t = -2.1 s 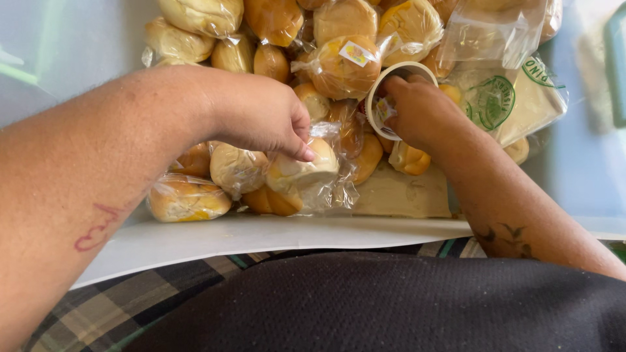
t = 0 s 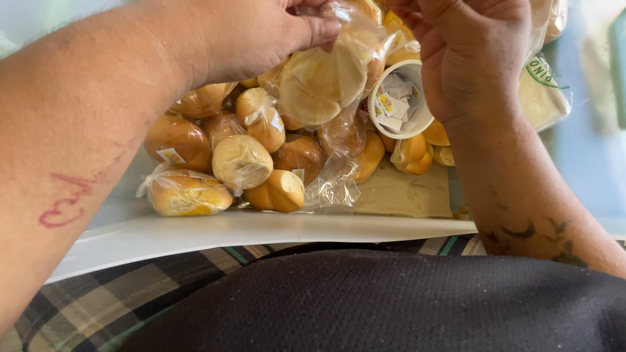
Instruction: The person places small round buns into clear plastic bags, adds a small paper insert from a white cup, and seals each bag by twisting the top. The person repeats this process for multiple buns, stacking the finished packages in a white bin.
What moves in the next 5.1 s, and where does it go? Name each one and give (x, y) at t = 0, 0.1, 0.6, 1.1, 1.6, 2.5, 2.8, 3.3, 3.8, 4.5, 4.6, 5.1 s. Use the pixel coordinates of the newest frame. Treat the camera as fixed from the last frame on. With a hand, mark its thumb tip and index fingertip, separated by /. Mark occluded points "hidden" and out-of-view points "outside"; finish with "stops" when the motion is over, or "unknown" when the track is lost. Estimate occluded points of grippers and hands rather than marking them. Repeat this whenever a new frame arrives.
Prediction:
pale bun in clear plastic bag: (321, 80) (323, 83) (320, 108) (324, 111) (298, 137) (307, 113) (309, 76) (307, 55) (294, 124) (332, 134) (335, 125) (347, 130)
small printed paper insert: hidden hidden (363, 50) (362, 56) (319, 130) hidden hidden hidden hidden hidden hidden hidden
left hand: (341, 31)/(338, 37) (338, 37)/(336, 44) (343, 69)/(346, 78) (352, 72)/(347, 75) (349, 63)/(347, 71) (302, 41)/(274, 81) (292, 14)/(279, 43) (275, 37)/(282, 47) (300, 97)/(280, 90) (367, 102)/(345, 102) (359, 106)/(321, 98) (355, 65)/(339, 88)
right hand: outside outside (388, 45)/(379, 34) (372, 52)/(375, 38) (345, 102)/(333, 108) (376, 49)/(382, 83) (356, 109)/(336, 103) (315, 144)/(291, 134) (325, 111)/(341, 123) (353, 82)/(355, 75) (357, 74)/(361, 65) (356, 67)/(357, 57)

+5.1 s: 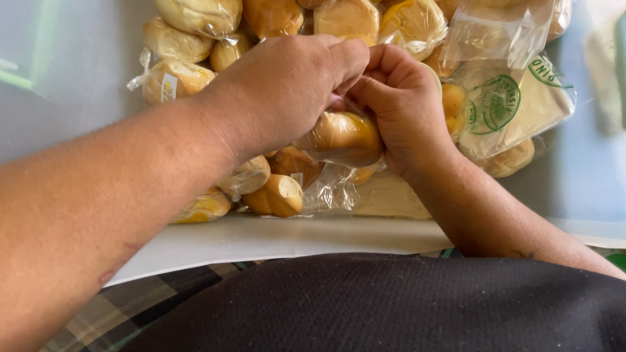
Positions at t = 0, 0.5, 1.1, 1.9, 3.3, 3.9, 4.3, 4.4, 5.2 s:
pale bun in clear plastic bag: (342, 137) (323, 134) (318, 130) (312, 128) (286, 127) (311, 148) (336, 142) (312, 141) (310, 133)
small printed paper insert: hidden hidden hidden hidden hidden hidden (353, 154) (298, 152) (285, 134)
left hand: (348, 74)/(334, 96) (322, 86)/(322, 81) (320, 98)/(318, 98) (318, 106)/(321, 106) (306, 88)/(282, 91) (316, 96)/(308, 99) (342, 94)/(337, 87) (324, 90)/(330, 91) (325, 72)/(325, 61)
right hand: (351, 75)/(351, 65) (339, 93)/(324, 94) (331, 107)/(328, 92) (315, 118)/(326, 95) (310, 130)/(312, 127) (318, 131)/(322, 124) (348, 76)/(347, 78) (348, 76)/(344, 78) (332, 97)/(340, 95)

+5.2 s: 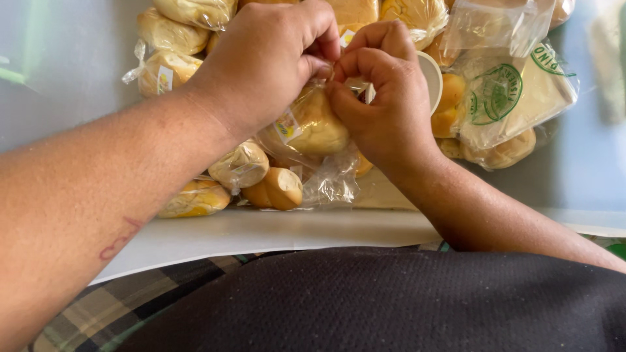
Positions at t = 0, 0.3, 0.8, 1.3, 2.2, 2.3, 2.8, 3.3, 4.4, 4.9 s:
pale bun in clear plastic bag: (311, 125) (313, 139) (323, 128) (319, 134) (309, 136) (300, 133) (235, 135) (162, 167) stops
small printed paper insert: (287, 126) (300, 150) (331, 144) (332, 147) (313, 152) (298, 149) hidden hidden hidden (161, 181)
clear plastic bag: (331, 182) (331, 182) (331, 182) (331, 182) (331, 182) (331, 182) (331, 182) (330, 189) (299, 165) (339, 45)
left hand: (327, 63)/(327, 51) (316, 84)/(329, 85) (315, 92)/(325, 89) (318, 104)/(323, 94) (314, 106)/(314, 102) (304, 99)/(306, 98) (297, 46)/(295, 55) (287, 191)/(273, 176) (325, 155)/(310, 142) (295, 4)/(284, 14)
right hand: (334, 89)/(342, 86) (336, 102)/(342, 95) (333, 94)/(344, 71) (322, 102)/(340, 87) (325, 113)/(337, 105) (323, 112)/(333, 101) (407, 33)/(414, 19) (334, 200)/(327, 183) (327, 135)/(325, 118) (416, 43)/(439, 17)

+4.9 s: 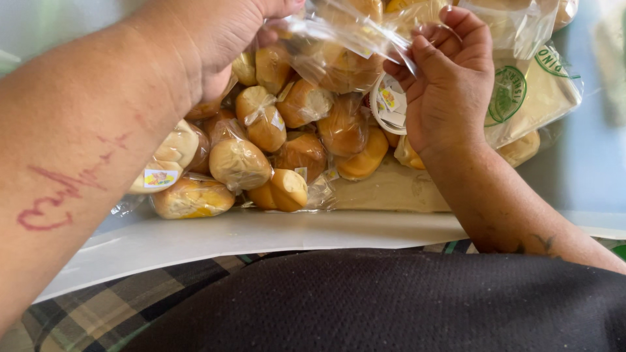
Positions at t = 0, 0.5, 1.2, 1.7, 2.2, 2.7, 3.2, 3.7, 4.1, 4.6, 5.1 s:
clear plastic bag: (342, 41) (327, 41) (328, 133) (330, 116) (336, 118) (285, 89) (326, 87) (331, 123) (339, 107) (312, 121) (325, 141)
left hand: (298, 1)/(287, 12) outside/(257, 5) (319, 102)/(312, 91) (314, 42)/(319, 66) (325, 70)/(327, 71) (286, 86)/(295, 95) (362, 64)/outside (343, 68)/(337, 88) (326, 58)/(320, 67) (334, 73)/(322, 70) (347, 73)/(337, 84)
right hand: (419, 41)/(443, 15) (404, 46)/(421, 27) (342, 91)/(353, 101) (382, 52)/(366, 61) (366, 64)/(365, 77) (311, 177)/(315, 103) (348, 88)/(347, 89) (353, 79)/(356, 100) (375, 64)/(362, 61) (350, 93)/(340, 83) (355, 85)/(350, 81)

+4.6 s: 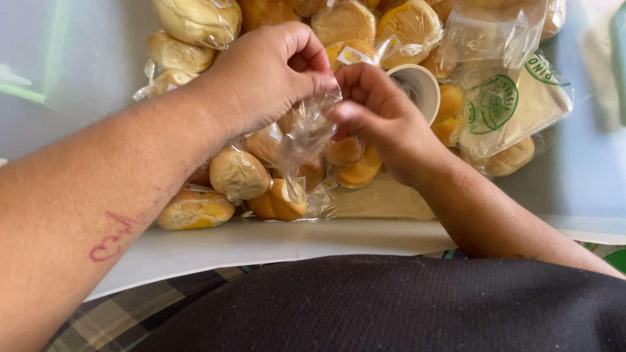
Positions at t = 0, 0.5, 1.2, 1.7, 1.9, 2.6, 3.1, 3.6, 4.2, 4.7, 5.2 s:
clear plastic bag: (306, 132) (319, 151) (346, 120) (350, 155) (330, 140) (262, 168) (249, 178) (252, 174) (236, 131) (200, 125) (189, 124)
white noodle cup of paper inserts: (413, 93) (413, 93) (413, 93) (413, 93) (413, 93) (413, 93) (413, 93) (413, 93) (405, 107) (275, 67) (263, 70)
bagged golden bun with label: (348, 56) (348, 56) (348, 56) (348, 56) (348, 56) (348, 56) (348, 56) (348, 56) (348, 56) (348, 56) (343, 110)
bagged yellow-topped bun: (408, 31) (408, 31) (408, 31) (408, 31) (408, 31) (408, 31) (408, 31) (408, 31) (408, 31) (385, 112) (394, 157)
left hand: (328, 83)/(317, 80) (341, 83)/(332, 94) (323, 17)/(316, 76) (362, 66)/(361, 137) (358, 51)/(356, 119) (341, 132)/(301, 159) (292, 160)/(284, 162) (287, 150)/(283, 150) (296, 85)/(272, 43) (240, 64)/(242, 48) (214, 69)/(215, 58)
right hand: (344, 102)/(335, 93) (350, 95)/(345, 91) (397, 80)/(358, 102) (462, 58)/(414, 104) (452, 80)/(362, 115) (361, 151)/(367, 147) (391, 208)/(377, 183) (376, 137)/(393, 172) (451, 92)/(447, 114) (381, 81)/(391, 69) (393, 167)/(375, 129)

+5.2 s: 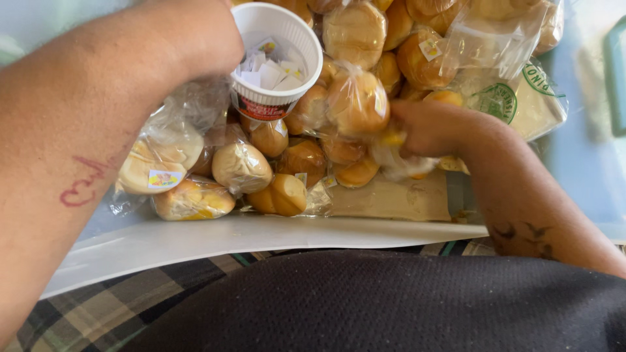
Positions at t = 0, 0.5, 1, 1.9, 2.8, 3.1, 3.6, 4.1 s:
clear plastic bag: (194, 112) (187, 119) (196, 121) (305, 163) (363, 166) (366, 162) (392, 149) (360, 159)
white noodle cup of paper inserts: (273, 59) (279, 83) (271, 74) (271, 45) stops
bagged golden bun with label: (358, 102) (353, 192) (353, 192) (353, 192) (353, 192) (353, 192) (353, 192) hidden
bagged yellow-topped bun: (403, 154) (426, 198) stops
oblong golden bun: (414, 157) (414, 157) (408, 171) (406, 159) (459, 96) (432, 94) (417, 52) hidden
left hand: (222, 56)/(223, 45) (225, 74)/(238, 61) (254, 58)/outside (355, 141)/(351, 126) (389, 119)/(388, 116) (366, 90)/(370, 90) (397, 101)/(390, 126) (393, 66)/(387, 87)
right hand: (399, 166)/(382, 127) (378, 140)/(372, 122) (379, 166)/(385, 121) (401, 178)/(385, 140) (471, 63)/(419, 76) (465, 58)/(404, 80) (447, 58)/(390, 72) (401, 103)/(370, 124)

